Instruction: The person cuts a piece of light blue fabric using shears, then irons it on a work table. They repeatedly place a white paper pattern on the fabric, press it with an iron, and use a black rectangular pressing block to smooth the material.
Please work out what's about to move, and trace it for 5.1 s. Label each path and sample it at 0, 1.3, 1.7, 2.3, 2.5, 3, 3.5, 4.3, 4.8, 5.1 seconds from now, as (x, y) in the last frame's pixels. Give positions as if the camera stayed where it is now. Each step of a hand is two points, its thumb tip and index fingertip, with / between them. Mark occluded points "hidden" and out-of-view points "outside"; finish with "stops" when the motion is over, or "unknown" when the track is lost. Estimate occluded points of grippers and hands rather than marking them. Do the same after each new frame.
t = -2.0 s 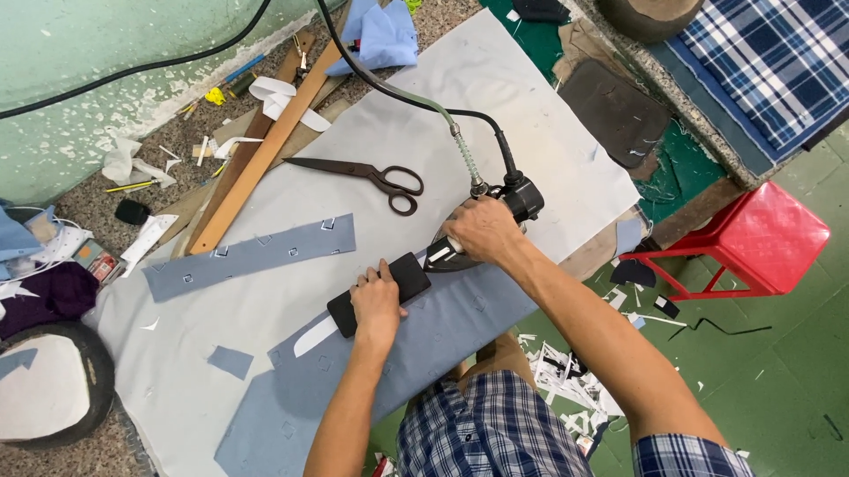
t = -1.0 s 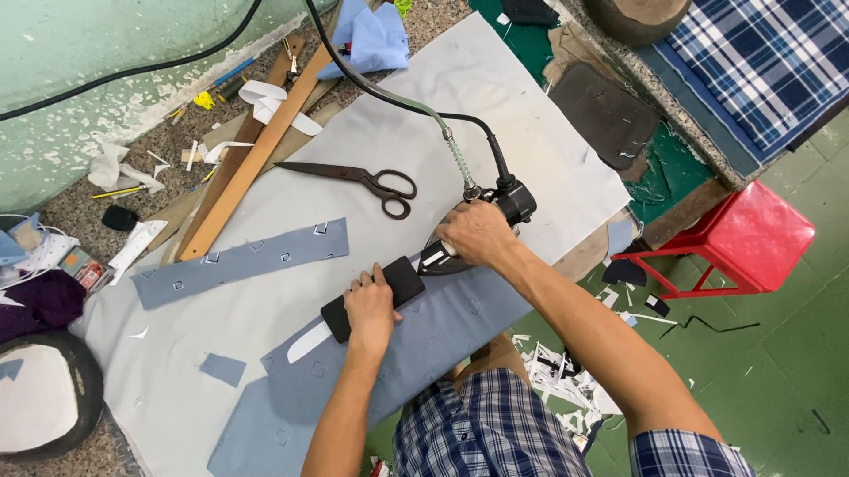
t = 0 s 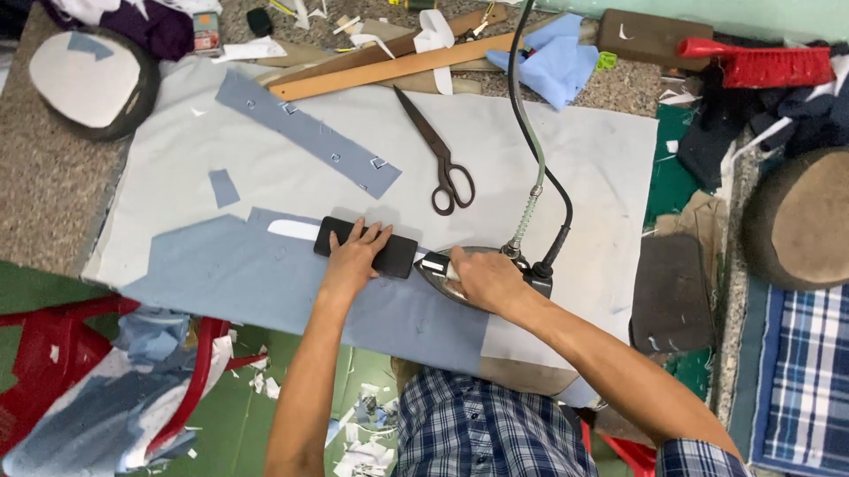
steam iron: (483, 278) (579, 234) (574, 222) (572, 223) (572, 226) (579, 222) stops
black rectangular pressing block: (366, 248) (477, 223) (480, 214) stops
long white pattern strip: (434, 42) (434, 42) (434, 42) (440, 45) (445, 47) (429, 231) (411, 251) (361, 326) (364, 289) (348, 333)
left hand: (373, 278)/(392, 230) (492, 247)/(500, 201) (466, 130)/(462, 124) (446, 43)/(436, 45) (446, 46)/(441, 53) (453, 285)/(455, 287) (417, 317)/(426, 325) (283, 291)/(294, 283) (381, 366)/(394, 328) (405, 384)/(396, 380)
right hand: (453, 288)/(464, 272) (566, 212)/(587, 207) (569, 191)/(585, 191) (590, 189)/(587, 190) (588, 194)/(584, 194) (550, 192)/(578, 179) (417, 330)/(417, 334) (446, 372)/(451, 387) (410, 373)/(418, 379) (392, 387)/(405, 371)

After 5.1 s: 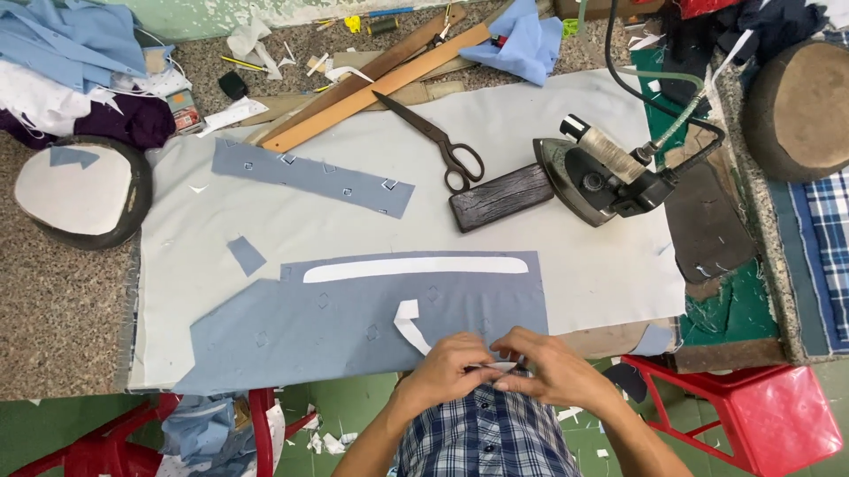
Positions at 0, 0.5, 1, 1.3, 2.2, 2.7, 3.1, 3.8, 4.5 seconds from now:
steam iron: (601, 175) (601, 175) (601, 175) (601, 175) (601, 175) (601, 175) (595, 173) (616, 214) (628, 235)
long white pattern strip: (424, 344) (482, 370) (429, 287) (414, 267) stops
left hand: (502, 374)/(489, 374) (456, 390)/(457, 389) (365, 310)/(360, 289) (370, 269)/(364, 247) (374, 255)/(367, 227) (366, 302)/(349, 270) (362, 366)/(365, 326) (525, 235)/(511, 206) (517, 286)/(498, 256)
right hand: (495, 378)/(496, 361) (550, 323)/(546, 325) (528, 269)/(527, 274) (502, 267)/(516, 253) (484, 290)/(490, 267) (485, 289)/(497, 265) (591, 175)/(604, 143) (613, 199)/(623, 188) (619, 221)/(631, 200)

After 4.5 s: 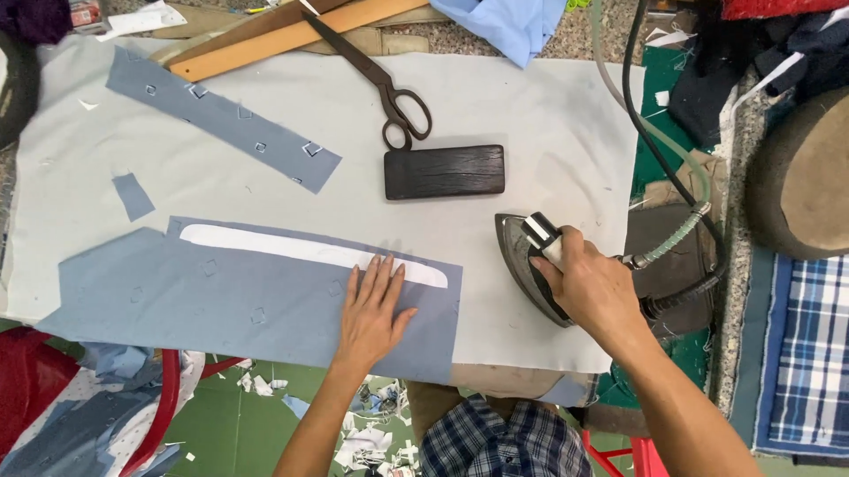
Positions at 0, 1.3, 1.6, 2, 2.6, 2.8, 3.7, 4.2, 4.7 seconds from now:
steam iron: (564, 276) (545, 314) (533, 315) (524, 313) (526, 313) (526, 311) (528, 314) (487, 286) (453, 274)
left hand: (418, 306)/(406, 267) (451, 325)/(437, 275) (450, 326)/(436, 274) (451, 326)/(436, 274) (377, 300)/(351, 260) (362, 296)/(338, 256) stops
right hand: (541, 267)/(565, 243) (514, 319)/(529, 284) (496, 322)/(512, 289) (485, 321)/(501, 288) (487, 322)/(507, 296) (480, 322)/(510, 300) (485, 323)/(512, 303) (439, 297)/(463, 269) (402, 287)/(424, 264)

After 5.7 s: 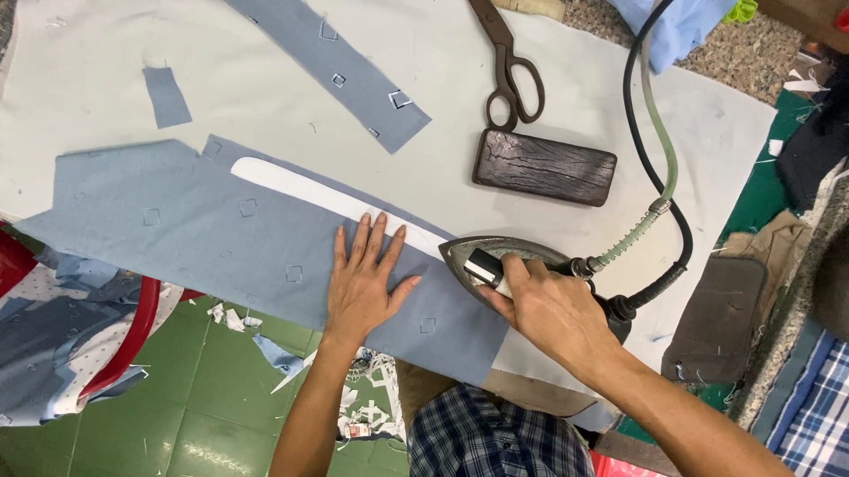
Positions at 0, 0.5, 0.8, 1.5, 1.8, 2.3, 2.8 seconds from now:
steam iron: (525, 284) (531, 289) (528, 290) (632, 295) (664, 275) (678, 275) (678, 275)
large dark tailor's shears: (501, 40) (501, 40) (501, 40) (501, 40) (501, 40) (503, 28) (544, 197)
left hand: (422, 277)/(406, 228) (345, 280)/(339, 271) (358, 304)/(356, 298) (361, 221)/(321, 187) (371, 221)/(330, 186) (387, 225)/(347, 189) (408, 237)/(382, 209)
right hand: (490, 293)/(511, 267) (534, 336)/(544, 301) (538, 337)/(540, 298) (623, 292)/(659, 268) (615, 211)/(647, 178) (512, 103)/(527, 46) (531, 266)/(543, 232)

